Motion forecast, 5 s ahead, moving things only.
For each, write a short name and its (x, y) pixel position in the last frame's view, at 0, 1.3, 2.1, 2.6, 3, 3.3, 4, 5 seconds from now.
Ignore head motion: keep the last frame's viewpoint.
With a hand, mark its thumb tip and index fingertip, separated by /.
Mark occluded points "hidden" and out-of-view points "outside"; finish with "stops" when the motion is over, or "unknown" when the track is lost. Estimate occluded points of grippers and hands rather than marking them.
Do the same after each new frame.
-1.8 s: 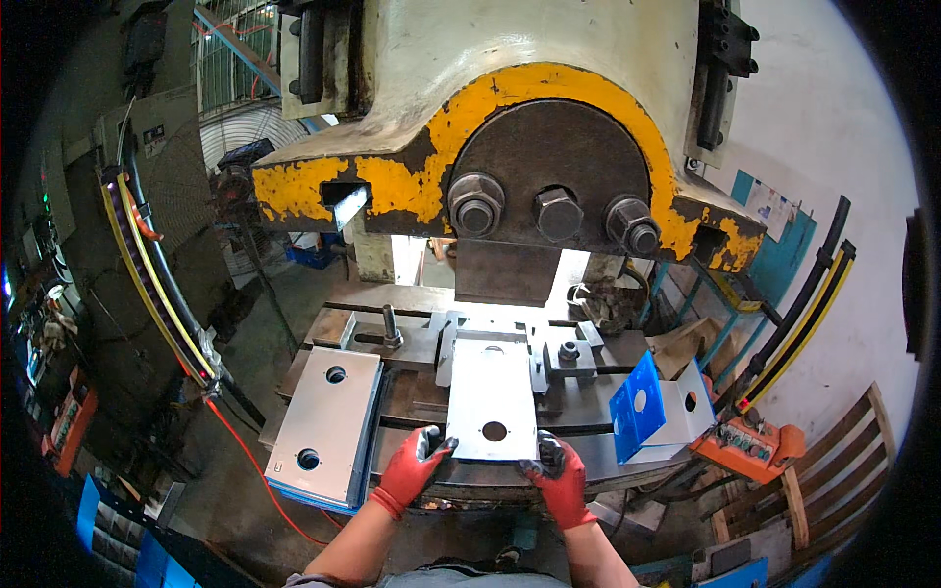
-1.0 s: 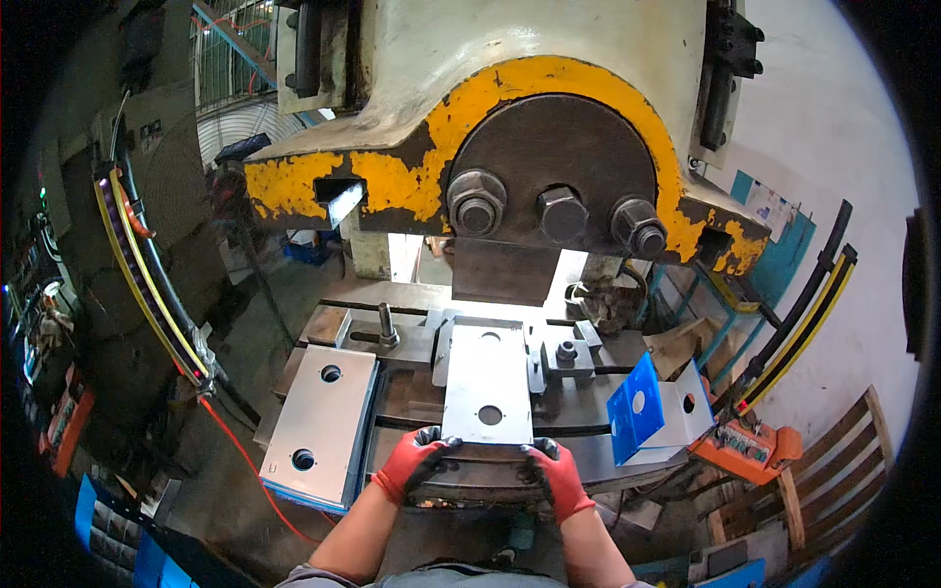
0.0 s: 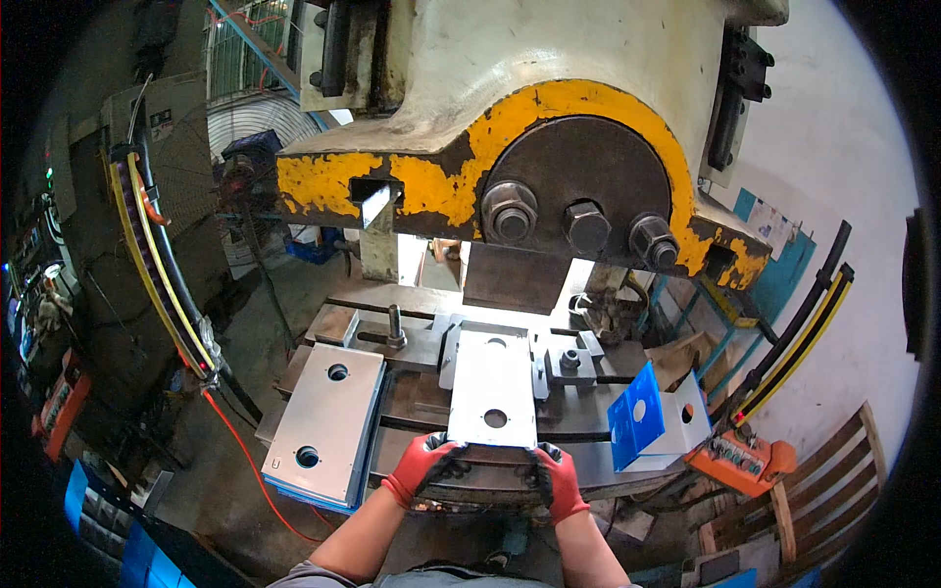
metal plate with two holes and blue film: (494, 388) (493, 385) (493, 386) (493, 386) (494, 386) (495, 386) (491, 373) (494, 366)
left hand: (456, 443)/(461, 444) (456, 449)/(459, 446) (456, 449)/(460, 446) (457, 443)/(462, 446) (454, 440)/(458, 444) (455, 440)/(460, 444) (456, 441)/(460, 444) (464, 405)/(461, 418)
right hand: (535, 449)/(529, 455) (512, 457)/(504, 438) (529, 450)/(523, 452) (529, 447)/(520, 453) (530, 445)/(523, 453) (534, 445)/(526, 451) (532, 445)/(525, 451) (530, 440)/(523, 442)

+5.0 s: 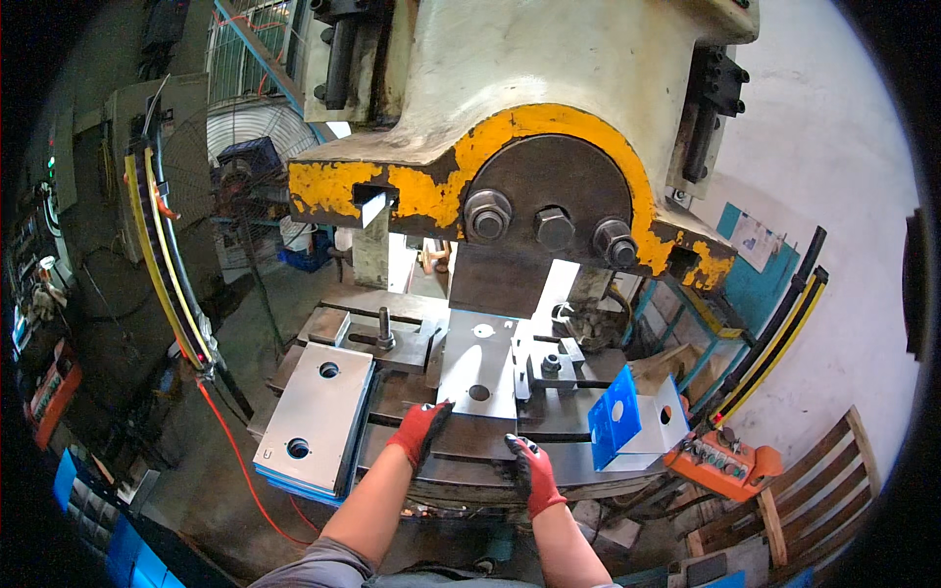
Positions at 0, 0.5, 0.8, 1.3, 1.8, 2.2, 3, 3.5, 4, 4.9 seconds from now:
metal plate with two holes and blue film: (479, 367) (482, 465) (485, 494) (493, 410) (480, 393) (480, 375) (480, 372) stops
left hand: (450, 405)/(447, 418) (411, 491)/(421, 489) (396, 438)/(423, 451) (455, 466)/(441, 433) (439, 437)/(420, 412) (436, 418)/(428, 411) (445, 402)/(448, 407) (447, 403)/(451, 407) (448, 403)/(453, 410) (451, 416)/(446, 407)
right hand: (514, 440)/(507, 443) (563, 437)/(557, 427) (551, 478)/(540, 428) (518, 462)/(528, 446) (508, 437)/(521, 425) (509, 413)/(515, 403) (514, 413)/(525, 410) (520, 410)/(513, 418) stops

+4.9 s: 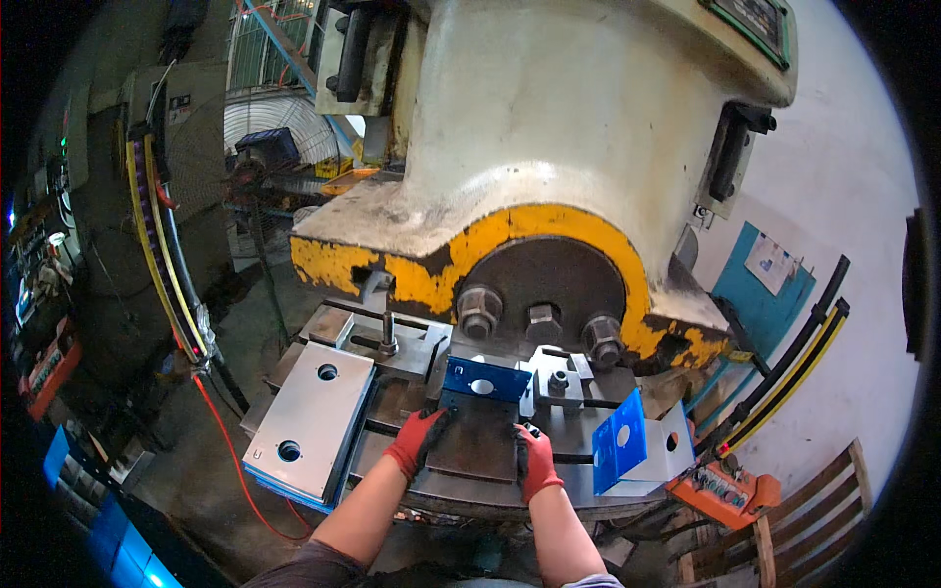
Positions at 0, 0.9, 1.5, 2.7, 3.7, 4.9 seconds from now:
metal plate with two holes and blue film: (487, 379) (492, 375) (629, 429) (647, 437) stops
metal plate with two holes and blue film: (310, 416) (310, 416) (310, 416) (334, 398) (470, 427) (480, 402)
left hand: (451, 427)/(447, 418) (455, 373)/(453, 363) (380, 426)/(393, 405) (264, 425)/(258, 413) (418, 477)/(430, 483) (438, 455)/(442, 453)
right hand: (517, 425)/(513, 430) (524, 446)/(532, 437) (621, 499)/(638, 493) (673, 479)/(661, 480) (493, 510)/(498, 486) (510, 466)/(538, 439)

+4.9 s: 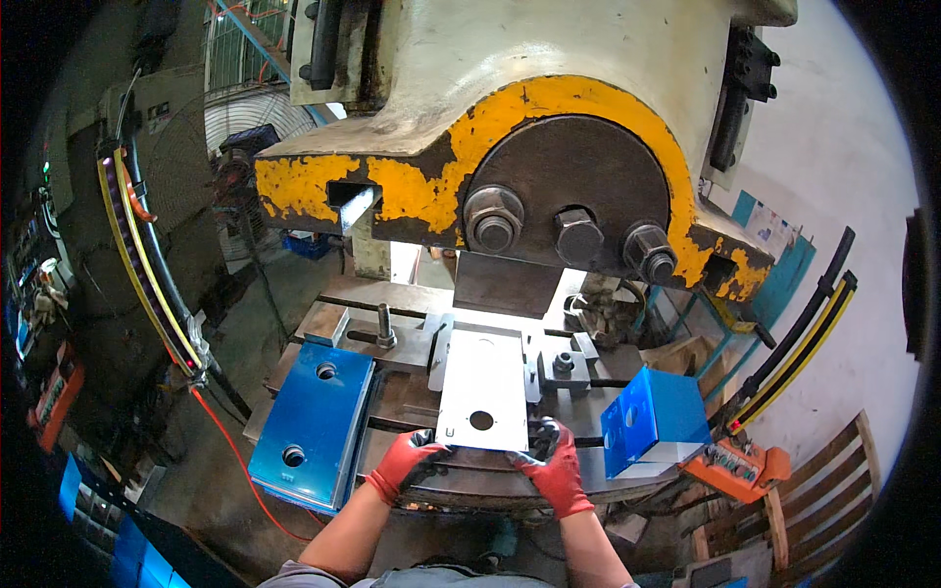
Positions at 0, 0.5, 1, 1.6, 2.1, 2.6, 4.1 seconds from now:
metal plate with two holes and blue film: (484, 390) (483, 390) (485, 390) (484, 391) (484, 398) (488, 384) (499, 450)
left hand: (445, 448)/(448, 445) (442, 449)/(448, 441) (444, 442)/(450, 441) (445, 441)/(451, 441) (444, 440)/(449, 439) (447, 441)/(449, 444) (385, 434)/(423, 435)
right hand: (519, 455)/(546, 425) (527, 453)/(518, 459) (528, 452)/(518, 459) (529, 453)/(519, 460) (533, 451)/(523, 459) (530, 450)/(521, 454) (553, 458)/(563, 437)

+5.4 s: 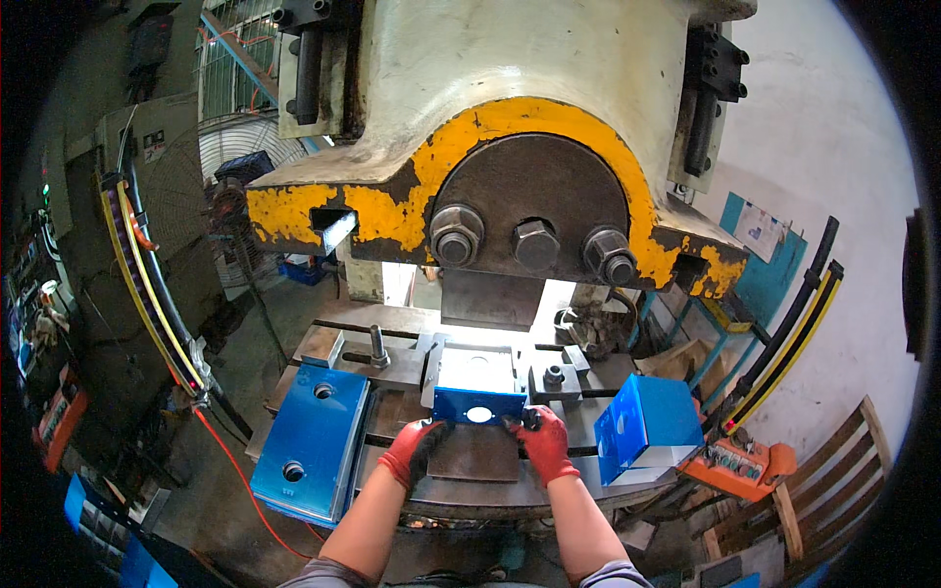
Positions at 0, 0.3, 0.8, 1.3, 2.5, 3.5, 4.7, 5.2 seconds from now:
metal plate with two holes and blue film: (479, 387) (478, 388) (480, 388) (480, 388) (487, 390) (509, 418) (675, 399) (675, 399)
metal plate with two holes and blue film: (310, 437) (310, 437) (310, 437) (310, 437) (310, 437) (310, 437) (314, 431) (337, 423)
left hand: (445, 424)/(450, 429) (445, 419)/(449, 425) (447, 419)/(451, 426) (447, 420)/(452, 427) (450, 425)/(454, 422) (521, 469)/(522, 443) (239, 471)/(231, 464) (299, 481)/(283, 461)
right hand: (512, 428)/(522, 417) (510, 428)/(528, 424) (517, 425)/(509, 433) (516, 423)/(509, 434) (517, 423)/(510, 431) (513, 480)/(533, 449) (725, 440)/(749, 433) (556, 479)/(574, 458)

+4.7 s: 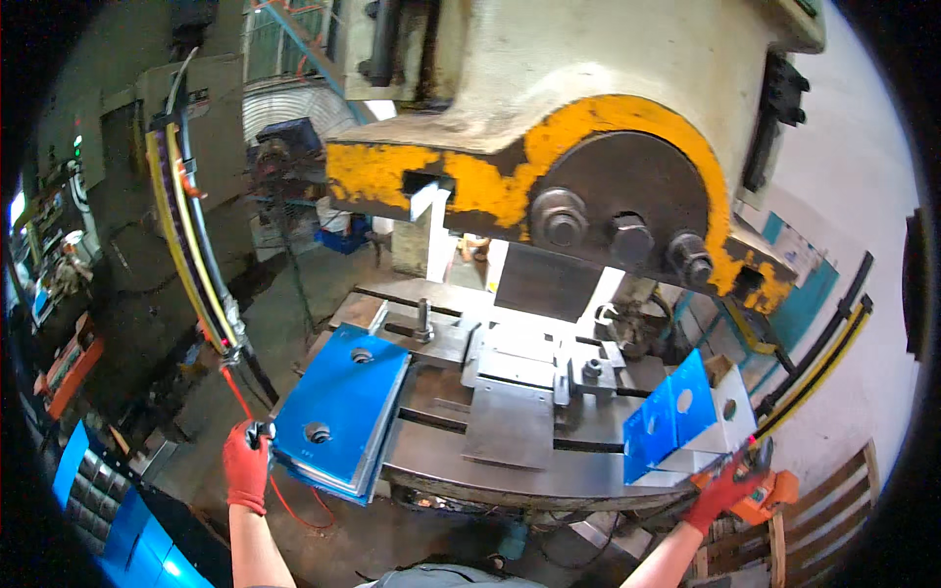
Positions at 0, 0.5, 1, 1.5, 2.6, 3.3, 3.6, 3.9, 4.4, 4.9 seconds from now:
metal plate with two holes and blue film: (341, 400) (374, 394) (472, 434) (492, 433) (512, 403) (511, 390) (512, 390) (512, 390) (511, 398) (516, 385)
left hand: (258, 435)/(250, 428) (329, 452)/(316, 430) (524, 524)/(532, 516) (517, 528)/(539, 492) (471, 471)/(452, 418) (461, 441)/(468, 441) stops
right hand: (742, 452)/(764, 447) (584, 470)/(605, 450) (535, 484)/(523, 487) (530, 497)/(527, 484) (526, 474)/(563, 444) (539, 455)/(531, 458) stops

